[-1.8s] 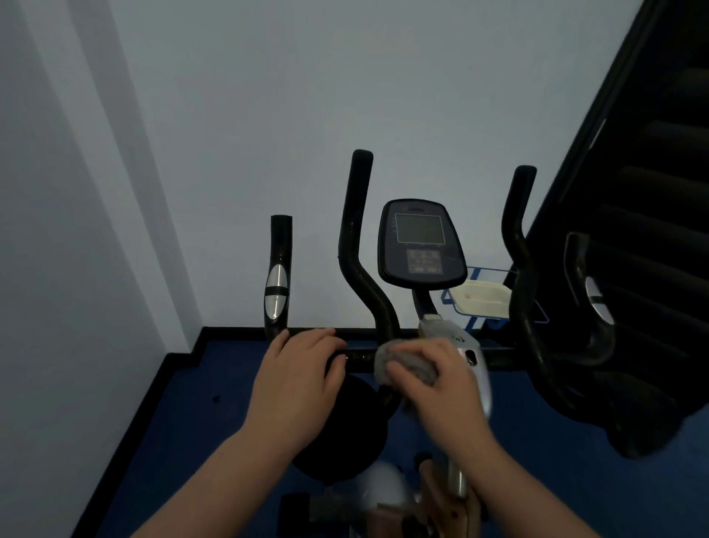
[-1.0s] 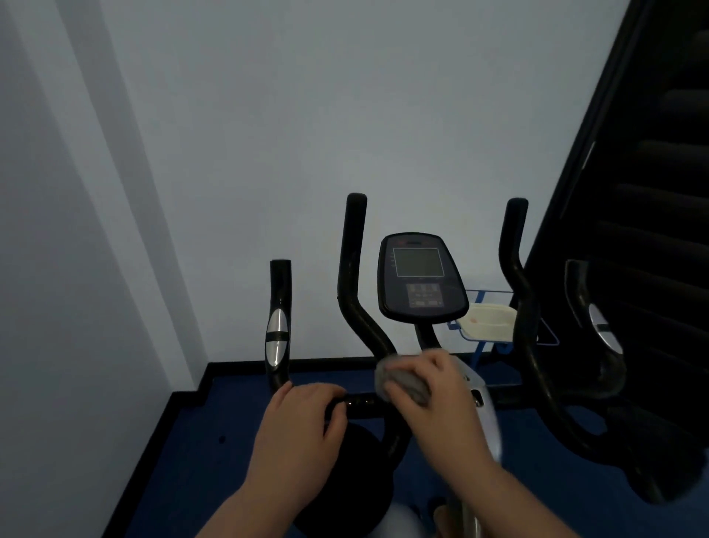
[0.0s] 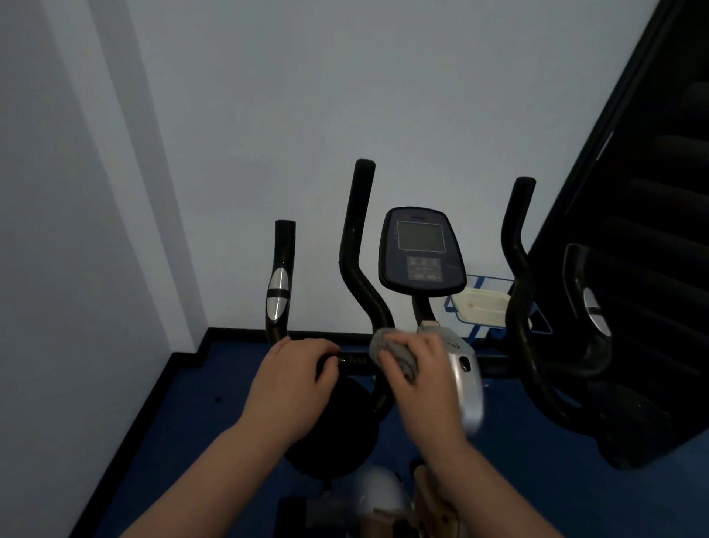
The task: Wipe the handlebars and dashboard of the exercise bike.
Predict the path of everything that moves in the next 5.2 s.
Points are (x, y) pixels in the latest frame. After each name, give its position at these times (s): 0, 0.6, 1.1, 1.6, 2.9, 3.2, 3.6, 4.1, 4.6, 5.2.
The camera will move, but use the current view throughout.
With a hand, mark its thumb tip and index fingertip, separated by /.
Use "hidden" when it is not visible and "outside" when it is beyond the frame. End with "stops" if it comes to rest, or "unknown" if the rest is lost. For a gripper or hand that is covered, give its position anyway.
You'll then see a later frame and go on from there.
gray cleaning cloth: (393, 352) (393, 420) (404, 347) (396, 323) (403, 323) (397, 346) (386, 316) (354, 253) (335, 244) (351, 241)
left hand: (334, 350)/(343, 338) (332, 351)/(341, 340) (332, 354)/(341, 341) (333, 352)/(343, 341) (336, 354)/(348, 346) (338, 354)/(351, 345) (296, 281)/(309, 263) (298, 246)/(300, 215) (301, 249)/(298, 214) (303, 254)/(302, 221)
right hand: (380, 355)/(383, 343) (372, 418)/(366, 399) (389, 346)/(388, 328) (384, 317)/(381, 309) (387, 320)/(390, 309) (382, 340)/(382, 328) (372, 316)/(371, 304) (343, 254)/(344, 243) (325, 234)/(329, 236) (342, 242)/(350, 237)

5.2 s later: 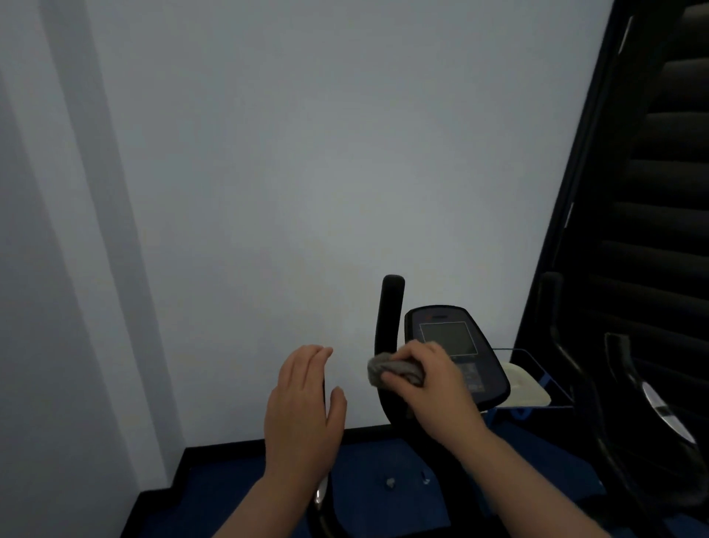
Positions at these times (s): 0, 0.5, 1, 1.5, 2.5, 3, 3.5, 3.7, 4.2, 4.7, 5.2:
gray cleaning cloth: (393, 371) (402, 333) (421, 320) (414, 300) (389, 300) (387, 325) (402, 311) (399, 325) (404, 352) (374, 333) (388, 343)
right hand: (382, 373)/(391, 367) (393, 335)/(402, 331) (417, 310)/(423, 298) (413, 292)/(415, 274) (380, 313)/(378, 295) (377, 338)/(379, 320) (397, 308)/(401, 287) (395, 326)/(399, 312) (398, 337)/(397, 329) (372, 326)/(375, 319) (381, 334)/(386, 334)

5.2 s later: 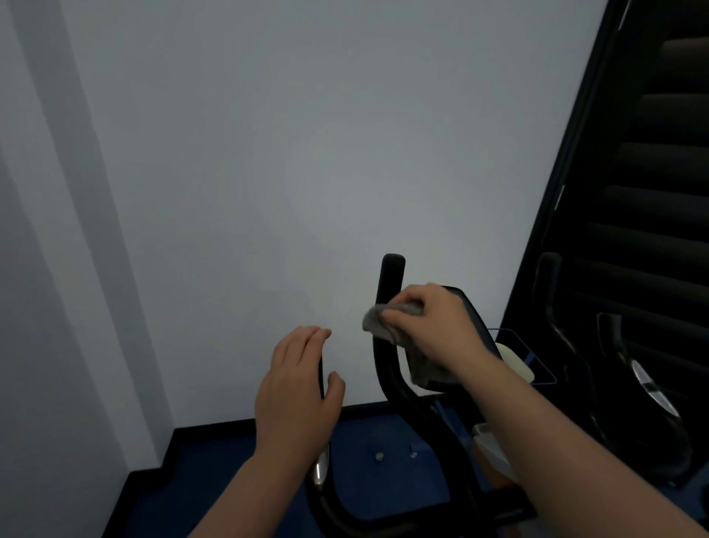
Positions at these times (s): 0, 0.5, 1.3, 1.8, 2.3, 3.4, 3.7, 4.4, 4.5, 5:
gray cleaning cloth: (388, 324) (389, 340) (436, 386) (441, 392) (487, 458) outside (514, 485) (482, 499) (490, 495) (513, 454)
left hand: (332, 375)/(329, 332) (337, 372)/(327, 325) (398, 515)/(412, 482) (381, 511)/(390, 477) outside/(402, 511) outside/(400, 500) (411, 536)/(400, 500) (417, 532)/(415, 494) (443, 516)/(439, 476) (483, 419)/(464, 411)
right hand: (381, 314)/(386, 314) (380, 333)/(385, 326) (424, 377)/(433, 376) (429, 387)/(434, 382) (474, 446)/(486, 448) outside (504, 470)/(512, 475) (477, 499)/(470, 458) (486, 496)/(474, 453) (529, 451)/(552, 423)

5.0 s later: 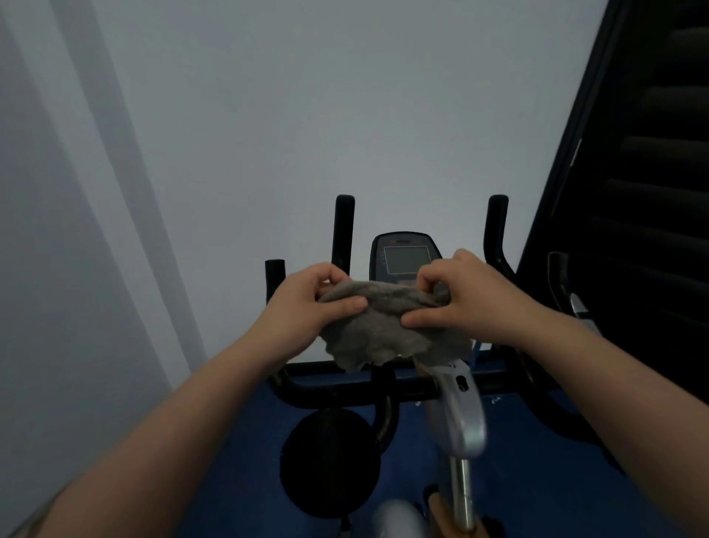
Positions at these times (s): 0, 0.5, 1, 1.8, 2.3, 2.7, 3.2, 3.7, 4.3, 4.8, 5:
gray cleaning cloth: (388, 325) (379, 337) (391, 319) (366, 340) (370, 343) (361, 347) (375, 369) (383, 376) (373, 376) (360, 337) (339, 286)
left hand: (368, 301)/(356, 295) (360, 298)/(382, 278) (358, 291)/(362, 280) (327, 379)/(333, 362) (323, 384)/(329, 370) (322, 384)/(330, 371) (330, 383)/(336, 375) (327, 385)/(334, 377) (330, 388)/(337, 374) (288, 288)/(284, 253) (284, 284)/(278, 250)
right hand: (398, 322)/(423, 306) (388, 349)/(380, 330) (409, 290)/(420, 316) (352, 364)/(358, 344) (367, 350)/(365, 336) (360, 336)/(362, 330) (368, 341)/(382, 345) (379, 351)/(386, 358) (373, 361)/(376, 365) (355, 334)/(361, 338) (335, 267)/(340, 272)

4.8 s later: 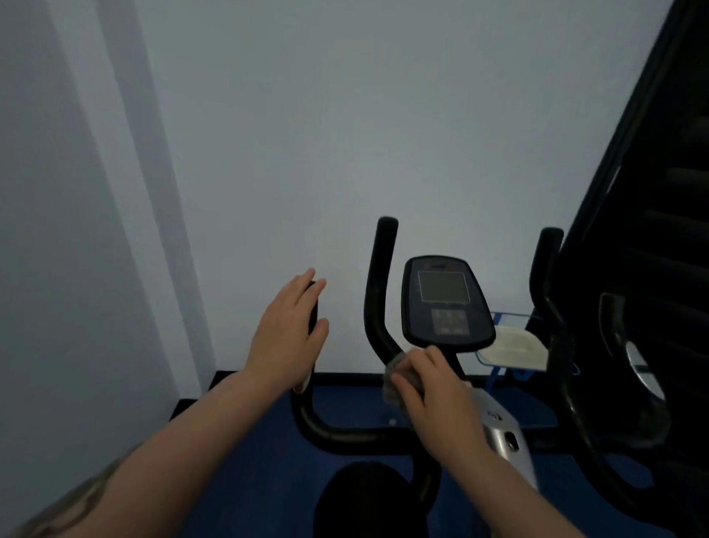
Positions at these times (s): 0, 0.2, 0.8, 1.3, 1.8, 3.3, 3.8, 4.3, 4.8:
gray cleaning cloth: (400, 378) (378, 319) (372, 282) (385, 274) (388, 289) (366, 248) (364, 314) (382, 348) (420, 401)
left hand: (322, 315)/(320, 276) (317, 310)/(313, 271) (321, 308)/(317, 279) (322, 315)/(320, 285) (321, 317)/(319, 284) (320, 314)/(319, 284) (320, 314)/(318, 285) (327, 323)/(315, 276) (377, 416)/(374, 362)
right hand: (394, 373)/(401, 380) (375, 297)/(381, 303) (372, 277)/(375, 276) (386, 260)/(393, 253) (389, 272)/(388, 274) (363, 247)/(366, 241) (356, 307)/(358, 303) (375, 349)/(372, 340) (406, 391)/(404, 381)

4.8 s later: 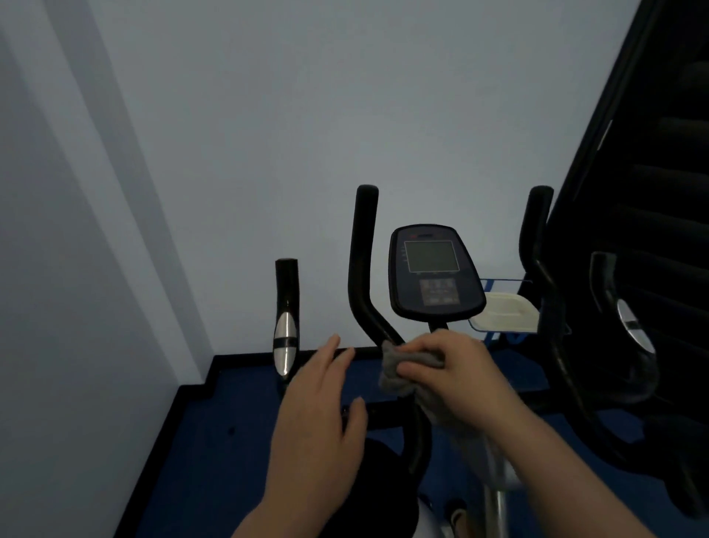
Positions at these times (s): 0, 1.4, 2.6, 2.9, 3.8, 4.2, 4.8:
gray cleaning cloth: (408, 374) (412, 399) (421, 428) (449, 473) (437, 388) (437, 392) (489, 419)
left hand: (363, 392)/(358, 338) (361, 411)/(367, 387) (355, 412)/(357, 395) (353, 428)/(357, 410) (397, 397)/(402, 361) (395, 401)/(404, 371) (407, 407)/(410, 364)
right hand: (393, 365)/(390, 355) (404, 380)/(406, 379) (413, 409)/(413, 405) (438, 454)/(437, 444) (440, 371)/(437, 366) (435, 387)/(443, 383) (492, 407)/(497, 388)

